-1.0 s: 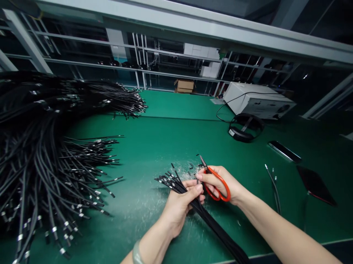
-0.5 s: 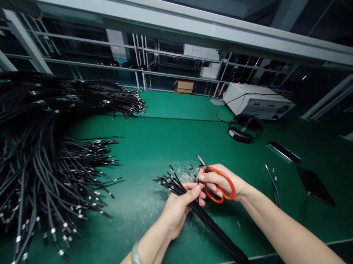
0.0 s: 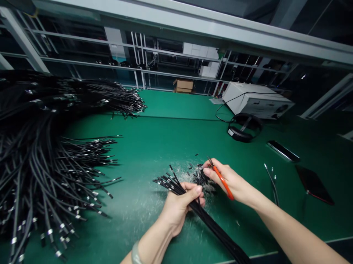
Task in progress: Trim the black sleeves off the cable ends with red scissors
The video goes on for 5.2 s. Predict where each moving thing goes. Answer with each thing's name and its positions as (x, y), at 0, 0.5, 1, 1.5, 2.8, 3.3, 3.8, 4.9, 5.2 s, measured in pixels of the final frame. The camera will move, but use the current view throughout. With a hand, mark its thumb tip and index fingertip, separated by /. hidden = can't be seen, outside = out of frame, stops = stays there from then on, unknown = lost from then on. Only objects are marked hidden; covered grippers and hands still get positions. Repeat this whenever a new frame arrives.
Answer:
red-handled scissors: (221, 179) (214, 189) (215, 188) (215, 184) (215, 186) (217, 187) hidden (205, 168) (212, 163)
single black cable: (202, 205) (202, 207) (202, 207) (201, 206) (204, 207) (204, 207) hidden (283, 199) (283, 199)
left hand: (200, 188)/(198, 190) (200, 187)/(197, 190) (200, 187)/(197, 190) (200, 187)/(197, 189) (201, 187)/(202, 185) (201, 187)/(201, 185) (195, 187)/(201, 183) (195, 183)/(197, 186) (196, 183)/(198, 187)
right hand: (205, 172)/(205, 173) (208, 183)/(212, 182) (217, 178)/(218, 183) (201, 175)/(198, 175) (206, 185)/(213, 182) (210, 180)/(218, 183) unknown

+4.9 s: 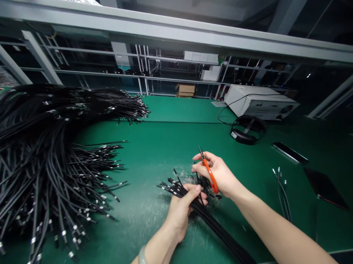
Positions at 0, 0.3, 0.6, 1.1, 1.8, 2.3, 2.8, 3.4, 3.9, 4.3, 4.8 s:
red-handled scissors: (209, 171) (216, 167) (219, 178) (218, 177) (217, 188) (211, 187) (215, 190) (216, 183) (217, 181) (220, 181) (222, 195)
right hand: (196, 168)/(196, 161) (206, 162)/(205, 158) (206, 172)/(208, 170) (203, 170)/(205, 163) (207, 183)/(207, 177) (206, 180)/(210, 182) (205, 183)/(213, 184) (202, 174)/(202, 181) (202, 175)/(200, 179) (204, 176)/(208, 186) (210, 184)/(216, 182)

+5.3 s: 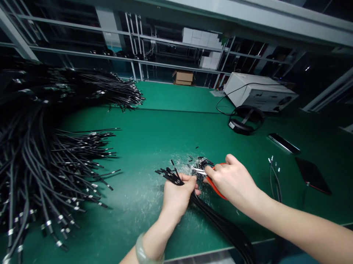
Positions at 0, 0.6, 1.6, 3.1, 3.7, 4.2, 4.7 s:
red-handled scissors: (211, 181) (204, 171) (213, 170) (216, 182) (212, 176) (221, 169) (220, 170)
small bundle of black cables: (201, 205) (202, 205) (201, 199) (201, 196) stops
left hand: (197, 176)/(195, 182) (196, 176)/(195, 182) (200, 174)/(197, 178) (198, 173)/(202, 174) (199, 174)/(201, 175) (199, 174)/(203, 175) (201, 175)/(199, 177)
right hand: (209, 174)/(214, 176) (215, 171)/(215, 177) (199, 165)/(201, 159) (206, 178)/(211, 172) (207, 172)/(211, 172) (205, 164)/(204, 165) (204, 167)/(206, 169)

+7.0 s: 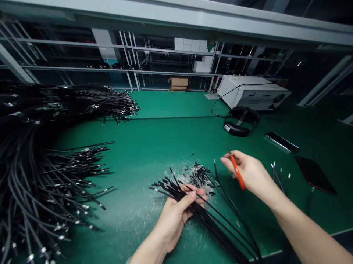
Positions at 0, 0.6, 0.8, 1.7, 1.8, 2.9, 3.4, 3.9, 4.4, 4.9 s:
red-handled scissors: (235, 170) (197, 175) (202, 162) (205, 180) (205, 181) (207, 187) (209, 190) (210, 190) (211, 185) (214, 185)
small bundle of black cables: (197, 210) (194, 217) (194, 219) (192, 218) (192, 217) stops
single black cable: hidden (207, 215) (207, 219) (203, 215) (203, 215) (200, 217) (200, 217) stops
left hand: (194, 192)/(197, 189) (195, 194)/(200, 200) (197, 195)/(201, 201) (195, 193)/(197, 194) (194, 190)/(197, 193) (194, 192)/(197, 196) (194, 193)/(195, 196) (194, 193)/(196, 196) stops

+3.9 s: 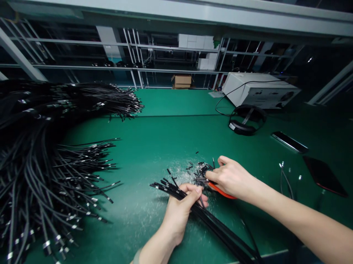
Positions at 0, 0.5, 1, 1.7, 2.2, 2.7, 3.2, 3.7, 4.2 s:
red-handled scissors: (215, 186) (217, 181) (220, 181) (217, 188) (216, 192) (224, 190) (221, 190) (218, 187) (225, 185)
left hand: (200, 189)/(202, 192) (202, 188)/(200, 190) (201, 189)/(202, 190) (202, 189)/(202, 192) (203, 190)/(203, 193) (206, 195)/(206, 197) (203, 190)/(205, 193) stops
right hand: (209, 178)/(214, 182) (198, 181)/(198, 183) (202, 181)/(203, 184) (201, 179)/(202, 185) (201, 183)/(207, 189) (207, 185)/(217, 193) (210, 189)/(215, 182) (219, 178)/(219, 182) (211, 178)/(215, 182)

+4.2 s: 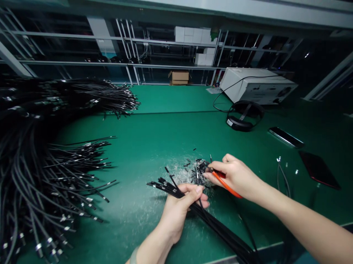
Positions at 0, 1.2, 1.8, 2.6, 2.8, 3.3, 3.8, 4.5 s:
red-handled scissors: (222, 182) (214, 185) (221, 181) (246, 168) (244, 196) (292, 209) (268, 178) (204, 173)
small bundle of black cables: (197, 210) (198, 211) (201, 211) (203, 210) (203, 210) (208, 210) (202, 211) (199, 216)
single black cable: (204, 210) (205, 211) (206, 212) (235, 206) (235, 206) (282, 214) hidden hidden
left hand: (201, 188)/(202, 191) (200, 188)/(205, 189) (205, 190)/(205, 192) (203, 199)/(203, 190) (204, 199)/(204, 191) (202, 188)/(202, 185) (199, 186)/(199, 182) (200, 186)/(201, 189)
right hand: (208, 176)/(212, 179) (213, 177)/(208, 176) (203, 175)/(205, 179) (232, 161)/(234, 167) (227, 187)/(232, 185) (285, 199)/(288, 192) (255, 164)/(260, 158) (189, 173)/(191, 162)

